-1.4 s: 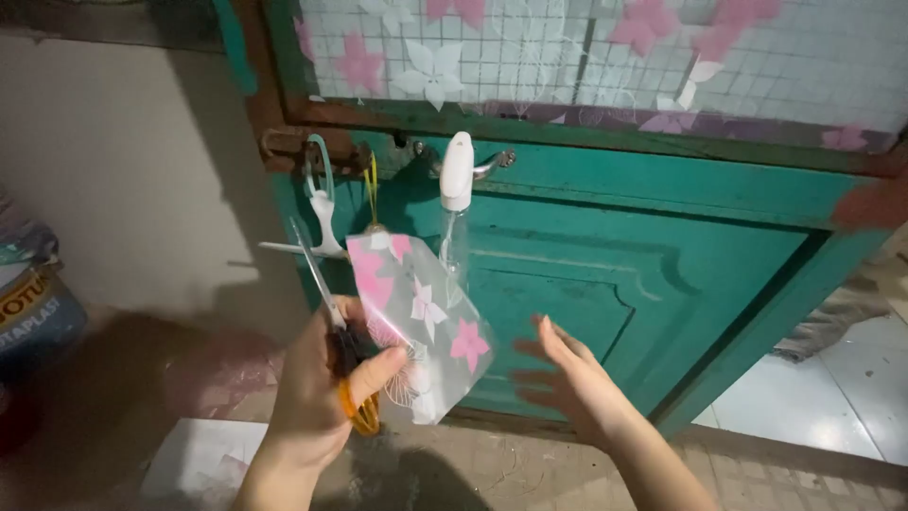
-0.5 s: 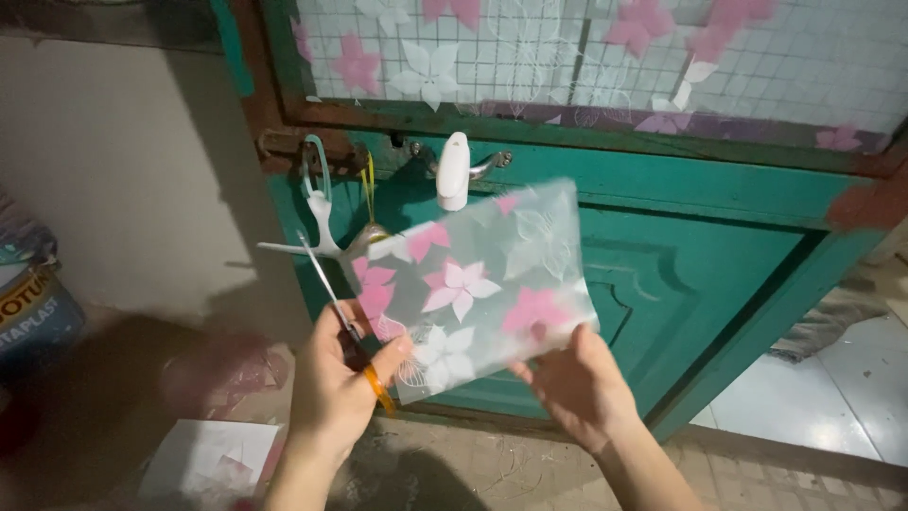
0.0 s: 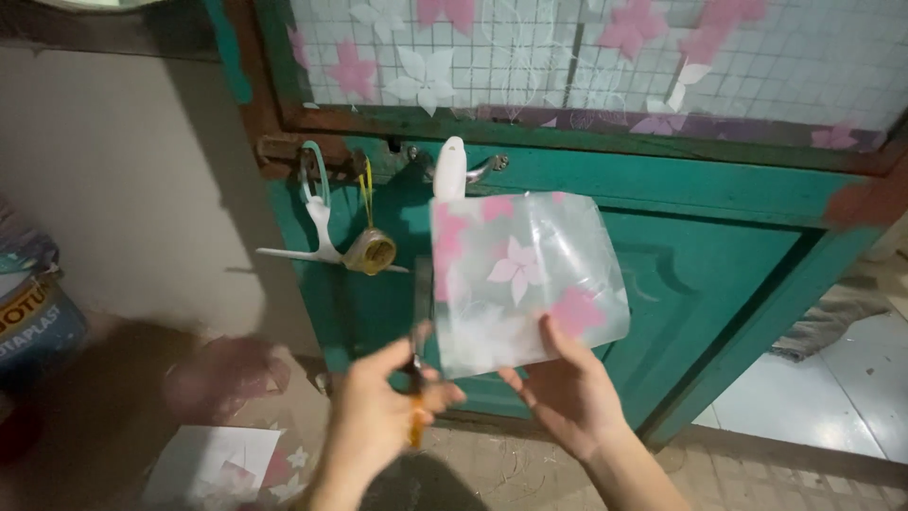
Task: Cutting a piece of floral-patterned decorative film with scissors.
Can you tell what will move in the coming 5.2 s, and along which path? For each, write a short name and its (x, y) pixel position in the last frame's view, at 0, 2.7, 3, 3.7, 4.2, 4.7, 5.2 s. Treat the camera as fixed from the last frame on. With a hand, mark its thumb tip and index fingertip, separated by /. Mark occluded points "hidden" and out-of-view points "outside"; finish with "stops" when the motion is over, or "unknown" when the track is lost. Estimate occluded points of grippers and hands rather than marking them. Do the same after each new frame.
frosted floral-patterned film sheet: (525, 281) (497, 303) (525, 288) (492, 309) (507, 341) (513, 341) (530, 326)
orange-handled scissors: (417, 362) (535, 405) (535, 402) (466, 422) (381, 338) (401, 346) (406, 364)
right hand: (545, 321)/(525, 310) (540, 318)/(536, 334) (564, 304)/(528, 290) (533, 324)/(532, 342) (530, 348)/(526, 341) (568, 305)/(552, 313) (545, 332)/(544, 314)

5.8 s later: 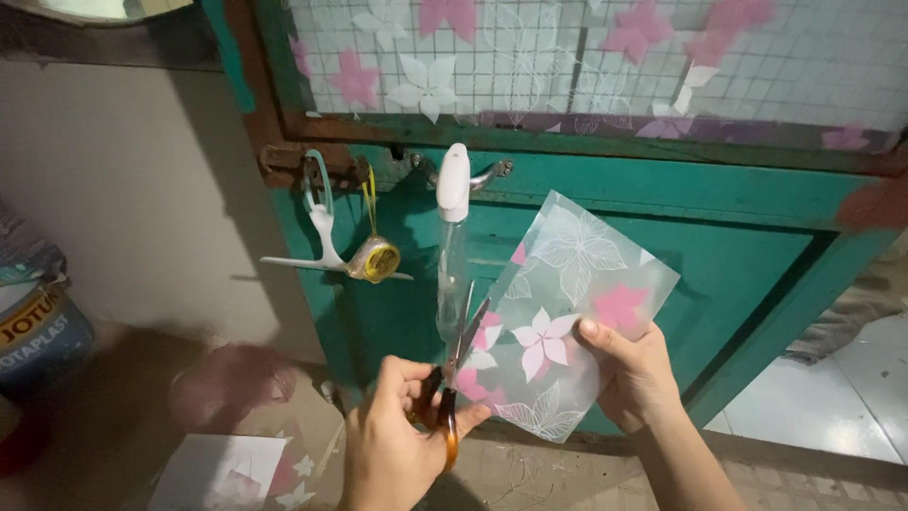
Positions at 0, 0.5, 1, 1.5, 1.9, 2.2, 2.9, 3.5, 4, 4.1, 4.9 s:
frosted floral-patterned film sheet: (565, 319) (566, 324) (563, 325) (556, 328) (557, 328) (557, 328) (530, 365) (523, 381) (532, 374) (532, 376) (506, 398)
orange-handled scissors: (450, 375) (452, 375) (448, 373) (449, 371) (446, 373) (447, 376) (385, 356) (380, 359) (348, 355) (328, 347) (380, 359)
left hand: (489, 411)/(429, 384) (487, 423)/(428, 382) (485, 427)/(427, 381) (481, 424)/(424, 381) (478, 423)/(424, 384) (479, 426)/(423, 391) (427, 375)/(395, 352) (417, 365)/(390, 351) (388, 349)/(362, 344) (380, 345)/(364, 339) (433, 371)/(413, 357)
right hand: (583, 325)/(580, 297) (584, 335)/(582, 306) (581, 337)/(577, 306) (576, 339)/(572, 307) (576, 339)/(574, 308) (577, 338)/(575, 307) (542, 363)/(547, 351) (536, 373)/(544, 358) (546, 367)/(560, 361) (545, 366)/(558, 355) (546, 333)/(575, 372)

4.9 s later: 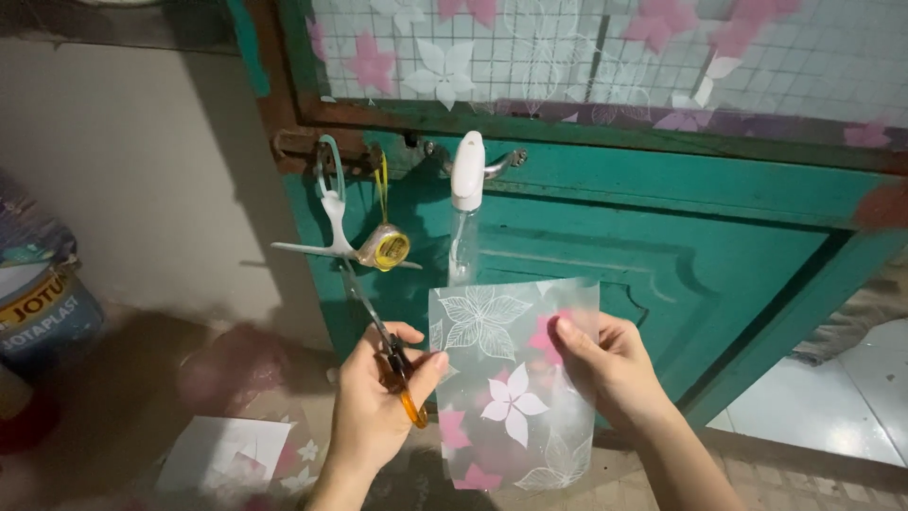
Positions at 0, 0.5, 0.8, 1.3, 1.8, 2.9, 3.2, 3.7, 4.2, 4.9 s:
frosted floral-patterned film sheet: (515, 386) (510, 389) (517, 390) (511, 410) (499, 416) (506, 359) (506, 337) (493, 360) (496, 351) (523, 374)
orange-handled scissors: (390, 345) (369, 348) (374, 345) (368, 351) (374, 347) (353, 341) (386, 338) (373, 333) (369, 335) (380, 349)
left hand: (443, 358)/(423, 344) (424, 352)/(400, 339) (430, 359)/(408, 343) (427, 359)/(412, 337) (432, 363)/(417, 351) (401, 332)/(374, 323) (430, 347)/(400, 327) (425, 341)/(396, 307) (424, 348)/(404, 320) (438, 375)/(422, 344)
right hand: (557, 323)/(585, 363) (561, 328)/(594, 257) (551, 350)/(550, 302) (533, 386)/(523, 339) (542, 429)/(501, 330) (546, 342)/(538, 278) (543, 321)/(532, 282) (523, 336)/(511, 311) (531, 314)/(526, 289) (555, 315)/(553, 324)

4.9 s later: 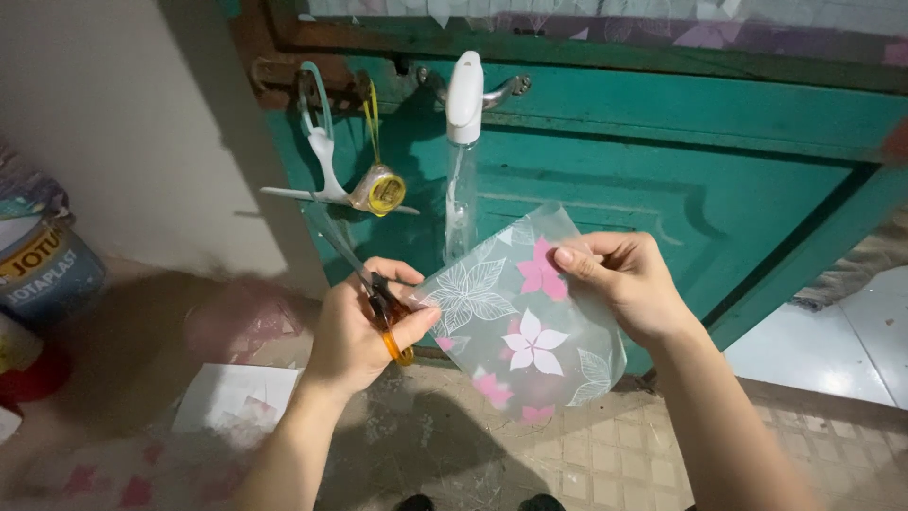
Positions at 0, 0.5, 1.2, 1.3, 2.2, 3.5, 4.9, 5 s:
frosted floral-patterned film sheet: (522, 315) (517, 309) (540, 305) (544, 307) (541, 325) (530, 351) (482, 341) (476, 338)
orange-handled scissors: (375, 291) (359, 283) (384, 305) (385, 316) (396, 340) (392, 306) (336, 282) (331, 286)
left hand: (435, 317)/(417, 286) (423, 299)/(406, 278) (403, 352)/(392, 326) (399, 364)/(383, 341) (403, 387)/(387, 371) (429, 352)/(395, 311) (390, 291)/(369, 277) (383, 291)/(362, 273)
right hand: (556, 255)/(554, 265) (570, 244)/(565, 265) (591, 242)/(589, 271) (594, 243)/(598, 275) (583, 254)/(588, 291) (559, 271)/(547, 282) (523, 302)/(512, 257) (521, 298)/(505, 263)

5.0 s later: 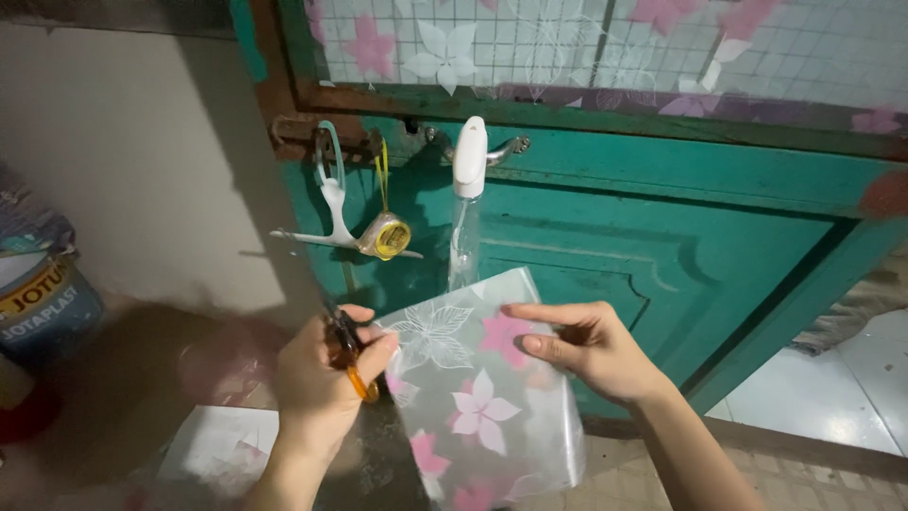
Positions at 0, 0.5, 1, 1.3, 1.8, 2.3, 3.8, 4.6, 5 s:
frosted floral-patterned film sheet: (482, 386) (469, 355) (468, 324) (472, 329) (464, 407) (495, 362) (502, 407) (489, 320) (530, 274)
orange-handled scissors: (342, 332) (328, 321) (361, 329) (361, 329) (404, 291) (358, 340) (416, 371) (331, 328) (348, 334)
left hand: (392, 337)/(371, 319) (384, 328)/(369, 315) (412, 352)/(396, 332) (410, 348)/(395, 333) (434, 381)/(436, 368) (402, 355)/(385, 334) (448, 380)/(442, 362) (382, 326)/(364, 311) (397, 333)/(383, 319)
right hand: (526, 346)/(511, 311) (513, 384)/(489, 304) (539, 332)/(562, 242) (586, 305)/(502, 288) (502, 416)/(447, 347) (546, 331)/(536, 303) (552, 373)/(548, 342) (532, 323)/(532, 295) (579, 292)/(612, 223)

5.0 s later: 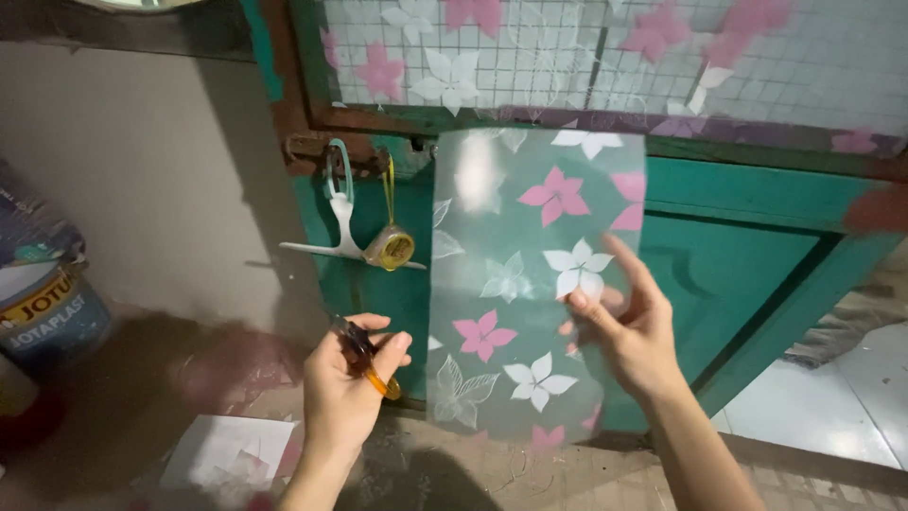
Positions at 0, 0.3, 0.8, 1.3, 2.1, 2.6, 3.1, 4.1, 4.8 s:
frosted floral-patterned film sheet: (528, 284) (594, 255) (633, 235) (636, 233) (639, 224) (637, 233) (636, 222) (617, 230) (619, 226)
orange-handled scissors: (355, 341) (420, 364) (458, 398) (456, 393) (452, 379) (462, 375) (460, 371) (456, 365) (456, 362)
left hand: (402, 340)/(388, 327) (456, 385)/(444, 364) (484, 440)/(480, 407) (478, 431)/(473, 395) (470, 408)/(463, 388) (480, 411)/(462, 394) (476, 409)/(458, 395) (481, 398)/(460, 389) (482, 396)/(434, 404)
right hand: (574, 302)/(605, 236) (635, 272)/(674, 215) (674, 263)/(716, 213) (668, 265)/(711, 214) (669, 264)/(711, 216) (664, 267)/(702, 217) (663, 263)/(700, 218) (646, 271)/(677, 229) (645, 272)/(674, 229)

